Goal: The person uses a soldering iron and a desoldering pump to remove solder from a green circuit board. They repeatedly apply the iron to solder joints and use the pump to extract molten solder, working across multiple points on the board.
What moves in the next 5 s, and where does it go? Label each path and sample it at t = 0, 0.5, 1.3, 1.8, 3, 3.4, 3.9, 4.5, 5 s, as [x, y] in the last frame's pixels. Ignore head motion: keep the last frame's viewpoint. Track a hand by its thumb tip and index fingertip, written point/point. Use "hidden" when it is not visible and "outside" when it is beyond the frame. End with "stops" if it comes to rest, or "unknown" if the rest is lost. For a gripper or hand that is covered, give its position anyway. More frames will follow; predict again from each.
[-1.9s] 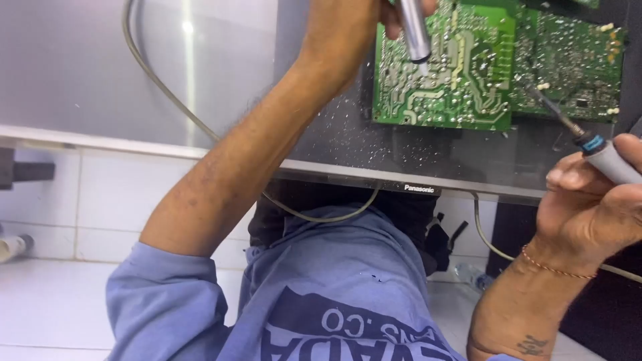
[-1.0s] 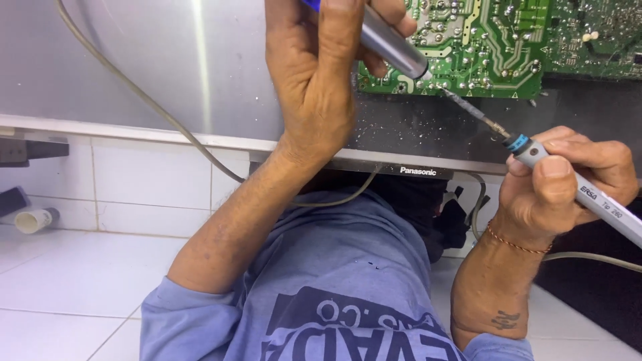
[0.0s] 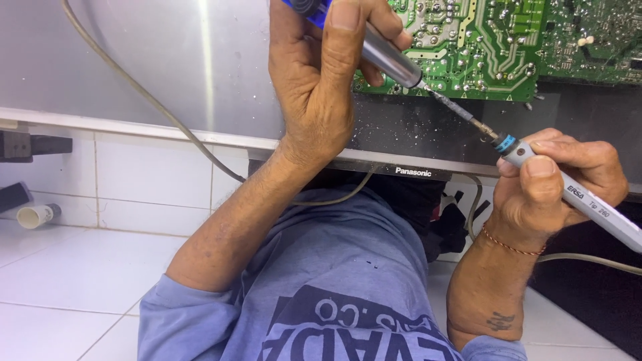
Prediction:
grey soldering iron: [544, 171] [545, 171] [541, 171] [542, 170] [543, 171] [543, 171] [545, 173] [545, 171] [565, 151]
left hand: [341, 12]/outside [345, 9]/outside [343, 8]/outside [348, 11]/outside [353, 16]/outside [354, 22]/outside stops
right hand: [533, 154]/[543, 153] [536, 156]/[543, 153] [531, 154]/[538, 152] [532, 154]/[541, 152] [536, 155]/[542, 154] [536, 157]/[542, 156] [540, 158]/[545, 159] [539, 157]/[547, 157] [558, 133]/[560, 130]

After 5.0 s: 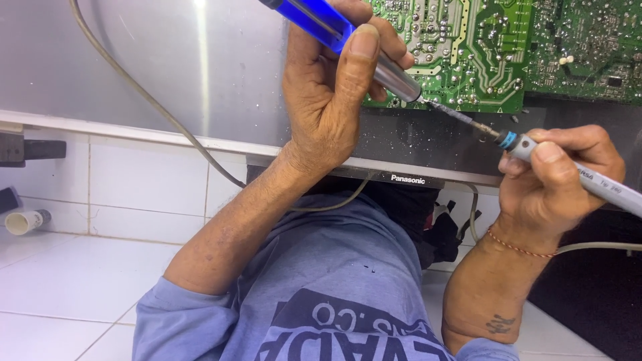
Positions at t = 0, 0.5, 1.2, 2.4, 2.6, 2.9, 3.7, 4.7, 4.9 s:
blue and silver desoldering pump: [347, 43] [338, 44] [337, 41] [335, 41] [335, 41] [337, 42] [341, 50] [352, 40] [359, 26]
left hand: [362, 39]/[364, 19] [353, 38]/[356, 19] [353, 39]/[355, 18] [354, 42]/[357, 19] [356, 41]/[359, 18] [356, 41]/[359, 18] [357, 47]/[360, 24] [372, 40]/[375, 12] [387, 25]/[390, 1]
right hand: [543, 144]/[545, 142] [546, 139]/[545, 136] [546, 137]/[541, 136] [552, 153]/[554, 154] [553, 152]/[552, 153] [549, 154]/[553, 156] [540, 154]/[546, 152] stops

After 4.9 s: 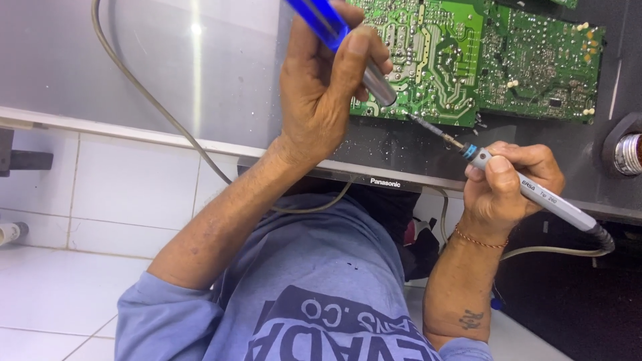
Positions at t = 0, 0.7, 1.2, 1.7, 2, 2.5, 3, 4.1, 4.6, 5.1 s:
blue and silver desoldering pump: [338, 39] outside outside [368, 2] [406, 17] [381, 36] [373, 41] [305, 30] [298, 40] [332, 40]
left hand: [358, 39]/[361, 22] outside outside outside outside [416, 17]/outside [402, 25]/outside [323, 4]/outside [317, 20]/outside [356, 20]/outside

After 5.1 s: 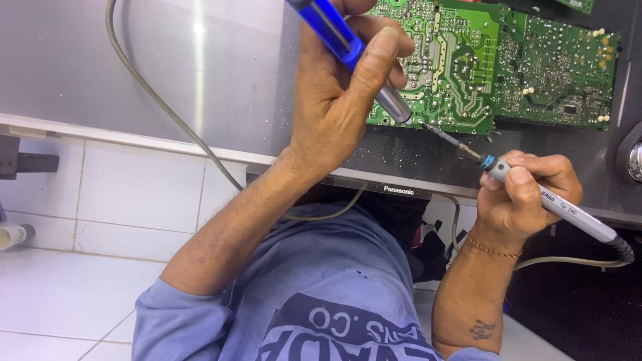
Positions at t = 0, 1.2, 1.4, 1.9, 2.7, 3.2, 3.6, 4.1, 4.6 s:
grey soldering iron: [520, 182] [520, 180] [519, 181] [519, 181] outside outside outside outside outside
blue and silver desoldering pump: [356, 60] [378, 36] [381, 29] [369, 25] [536, 109] [579, 143] [579, 125] [599, 110] outside
left hand: [382, 41]/[372, 9] outside/[405, 26] outside/[419, 13] outside/[383, 14] [545, 128]/[582, 110] [526, 163]/[519, 169] [519, 141]/[520, 141] [533, 128]/[579, 75] [474, 16]/[518, 39]
right hand: [516, 168]/[518, 169] [516, 168]/[516, 167] [516, 168]/[515, 167] [516, 168]/[516, 166] outside outside outside [623, 122]/outside outside

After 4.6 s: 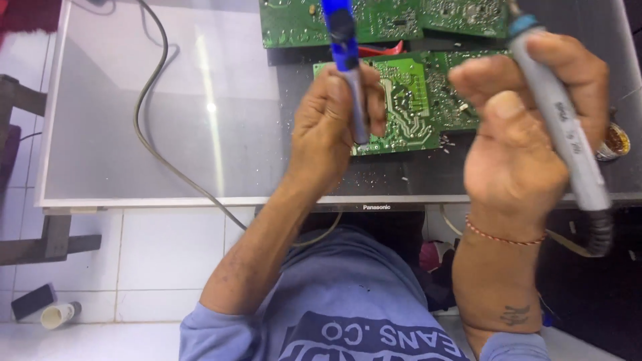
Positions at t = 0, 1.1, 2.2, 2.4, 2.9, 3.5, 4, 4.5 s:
grey soldering iron: [548, 90] [488, 184] [476, 181] [473, 183] stops
blue and silver desoldering pump: [347, 65] [340, 87] [334, 95] [341, 90] [347, 94] [341, 97] [343, 98] [346, 99]
left hand: [340, 80]/[377, 85] [332, 69]/[355, 76] [332, 80]/[347, 73] [348, 86]/[355, 69] [357, 94]/[356, 67] [350, 99]/[354, 77] [353, 101]/[357, 80] [358, 101]/[359, 82]
right hand: [501, 100]/[534, 46] [480, 166]/[486, 180] [467, 166]/[477, 175] [464, 168]/[474, 177] [462, 168]/[470, 173] stops

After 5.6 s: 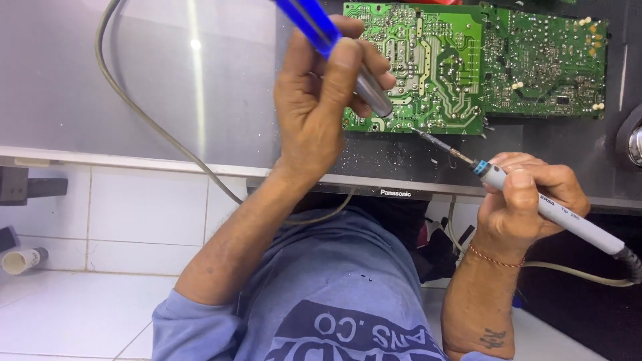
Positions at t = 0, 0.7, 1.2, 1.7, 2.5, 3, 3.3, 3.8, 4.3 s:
blue and silver desoldering pump: [334, 50] [355, 43] [344, 29] [313, 20] [361, 27] [383, 57] [382, 59] [389, 63] [382, 61]
left hand: [346, 51]/[357, 31] [376, 45]/[381, 22] outside outside/[334, 26] outside [407, 58]/[402, 19] [402, 57]/[400, 20] [407, 68]/[405, 32] [402, 64]/[399, 32]
right hand: [516, 171]/[516, 182] [512, 169]/[513, 177] [511, 168]/[513, 171] stops

